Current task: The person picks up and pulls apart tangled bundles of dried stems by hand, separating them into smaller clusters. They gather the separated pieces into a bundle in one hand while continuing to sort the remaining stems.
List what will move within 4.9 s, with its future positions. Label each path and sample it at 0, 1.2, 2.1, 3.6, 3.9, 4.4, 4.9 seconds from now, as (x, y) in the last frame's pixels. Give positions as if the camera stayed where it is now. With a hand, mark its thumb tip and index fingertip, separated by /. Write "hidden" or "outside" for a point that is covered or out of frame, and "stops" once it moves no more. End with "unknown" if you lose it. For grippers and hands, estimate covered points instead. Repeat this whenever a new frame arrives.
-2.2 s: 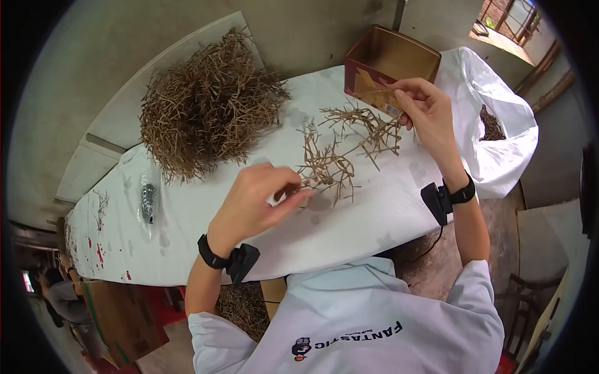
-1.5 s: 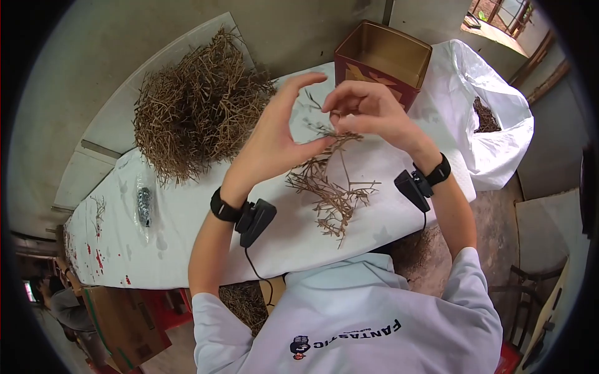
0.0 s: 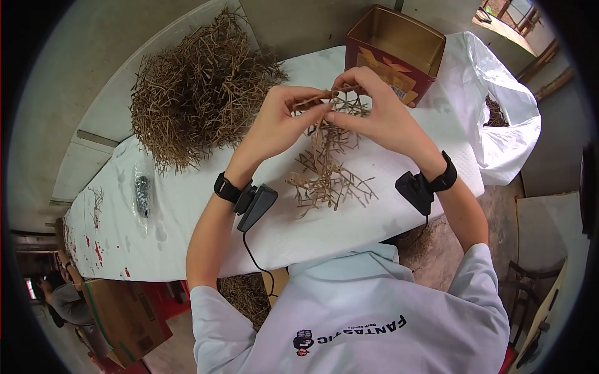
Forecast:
tangled cluster of branching dried stems: (329, 164) (333, 160) (336, 178) (342, 178) (343, 174) (349, 177) (372, 170)
bundle of short dried stem pieces: hidden hidden (298, 123) (313, 127) (307, 116) (323, 121) (323, 134)
left hand: (329, 110)/(330, 103) (311, 103)/(312, 92) (314, 125)/(302, 125) (336, 123)/(306, 129) (320, 118)/(307, 117) (318, 118)/(317, 113) (317, 135)/(314, 130)
right hand: (335, 109)/(338, 90) (343, 104)/(339, 108) (333, 134)/(337, 137) (336, 152)/(333, 96) (339, 128)/(334, 108) (345, 137)/(334, 138) (347, 140)/(361, 157)

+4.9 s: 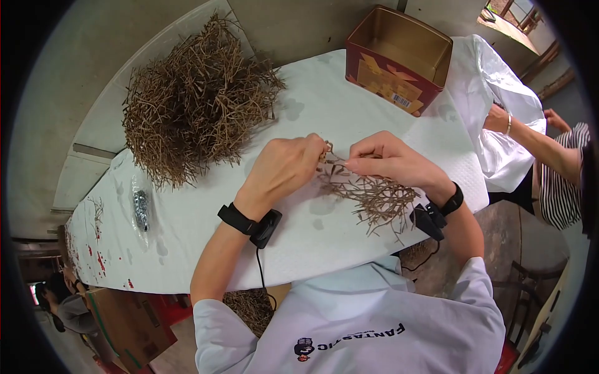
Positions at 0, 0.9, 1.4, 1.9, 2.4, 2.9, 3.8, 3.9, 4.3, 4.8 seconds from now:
tangled cluster of branching dried stems: (374, 192) (416, 158) (391, 174) (380, 174) (400, 178) (388, 158) (383, 182) (386, 181) (409, 162) (397, 161)
bundle of short dried stem pieces: (323, 152) (306, 128) (304, 129) (310, 133) (304, 135) (241, 97) (313, 137) (310, 134) (310, 143) (238, 111)
left hand: (316, 153)/(313, 148) (326, 132)/(315, 136) (337, 134)/(314, 149) (338, 141)/(319, 148) (319, 147)/(308, 148) (263, 95)/(256, 91) (335, 146)/(335, 143) (334, 144)/(332, 143) (325, 155)/(320, 158) (261, 103)/(271, 111)
right hand: (348, 161)/(363, 178) (423, 116)/(417, 130) (367, 156)/(370, 156) (356, 147)/(359, 151) (368, 147)/(381, 165) (381, 100)/(367, 118) (341, 127)/(324, 122) (349, 120)/(338, 115) (355, 141)/(356, 140) (388, 100)/(359, 92)

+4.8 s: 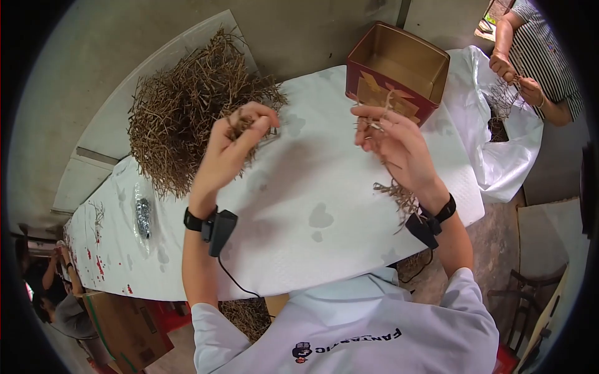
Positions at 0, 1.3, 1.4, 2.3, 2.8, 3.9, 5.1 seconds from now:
tangled cluster of branching dried stems: (393, 178) (348, 173) (342, 171) (353, 166) (342, 166) (357, 170) (398, 160)
bundle of short dried stem pieces: (243, 128) (286, 155) (281, 152) (291, 157) (287, 152) (285, 153) (150, 133)
left hand: (265, 121)/(274, 128) (324, 172)/(290, 170) (324, 167)/(289, 169) (326, 173)/(298, 172) (322, 154)/(295, 156) (311, 144)/(289, 148) (183, 125)/(176, 114)
right hand: (385, 119)/(358, 111) (346, 156)/(334, 148) (347, 149)/(339, 140) (348, 166)/(339, 158) (346, 159)/(339, 150) (368, 141)/(356, 142) (387, 143)/(392, 141)

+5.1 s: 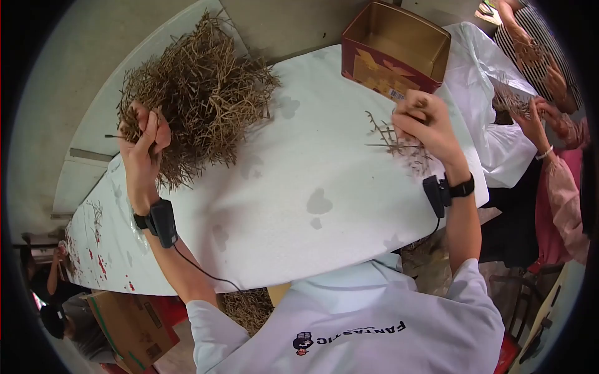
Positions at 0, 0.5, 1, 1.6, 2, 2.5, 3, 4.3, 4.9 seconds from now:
tangled cluster of branching dried stems: (401, 142) (357, 142) (346, 151) (352, 181) (335, 183) (334, 177) (320, 179) (339, 177) (351, 182)
bundle of short dried stem pieces: (136, 126) (274, 128) (268, 129) (324, 158) (309, 137) (292, 129) (280, 118) (246, 109) (288, 139)
left hand: (169, 115)/(163, 104) (312, 144)/(290, 135) (315, 146)/(283, 145) (335, 172)/(324, 160) (320, 138)/(310, 134) (329, 136)/(308, 136) (293, 121)/(282, 118) (283, 114)/(263, 116) (322, 162)/(310, 149)
right hand: (388, 124)/(394, 122) (374, 107)/(374, 131) (370, 107)/(354, 116) (344, 137)/(333, 126) (335, 147)/(327, 123) (325, 161)/(324, 163) (317, 172)/(315, 168) (333, 153)/(331, 147) (333, 152)/(334, 149)

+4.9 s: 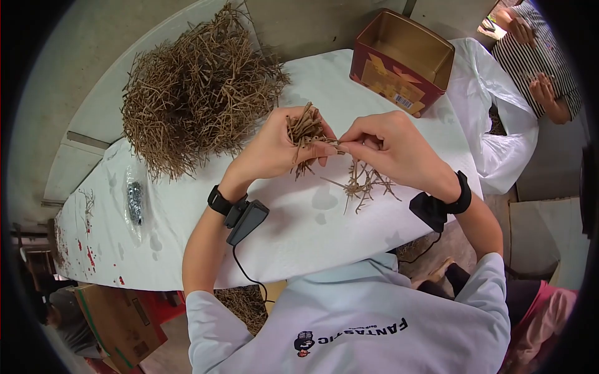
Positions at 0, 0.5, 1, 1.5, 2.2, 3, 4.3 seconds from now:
tangled cluster of branching dried stems: (363, 176) (413, 157) (364, 137) (361, 141) (352, 139) (355, 141) (378, 114)
bundle of short dried stem pieces: (304, 131) (261, 112) (295, 126) (286, 121) (296, 124) (298, 138) (286, 122)
left hand: (337, 155)/(325, 142) (291, 130)/(278, 120) (332, 133)/(302, 133) (323, 119)/(295, 127) (328, 117)/(306, 133) (332, 122)/(303, 132) (318, 122)/(301, 121)
right hand: (347, 146)/(348, 143) (414, 106)/(413, 111) (374, 88)/(369, 91) (352, 133)/(348, 134) (348, 125)/(344, 124) (349, 130)/(347, 128) (401, 88)/(389, 88)

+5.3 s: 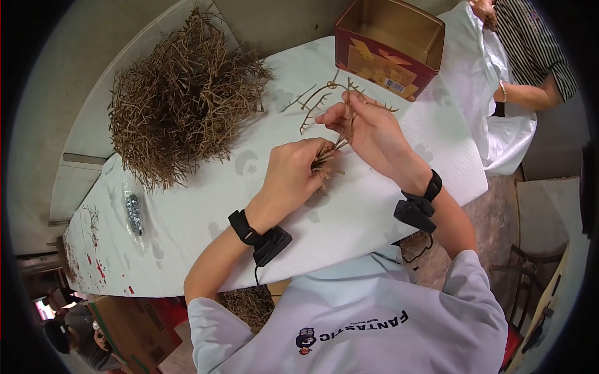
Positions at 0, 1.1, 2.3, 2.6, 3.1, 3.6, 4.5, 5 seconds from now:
tangled cluster of branching dried stems: (342, 105) (473, 99) hidden hidden hidden hidden hidden hidden
bundle of short dried stem pieces: (323, 161) (193, 115) (187, 319) (218, 305) hidden hidden hidden hidden
left hand: (326, 164)/(328, 151) (235, 100)/(238, 106) (209, 335)/(198, 322) (219, 296)/(217, 296) (213, 296)/(217, 301) (193, 134)/(178, 112) (153, 92)/(149, 84) (95, 70)/(89, 62)
right hand: (353, 94)/(342, 101) (470, 92)/(466, 93) (450, 258)/(430, 231) (437, 234)/(425, 215) (421, 207)/(414, 192) (206, 69)/(227, 65) (253, 67)/(270, 67) (133, 89)/(139, 82)

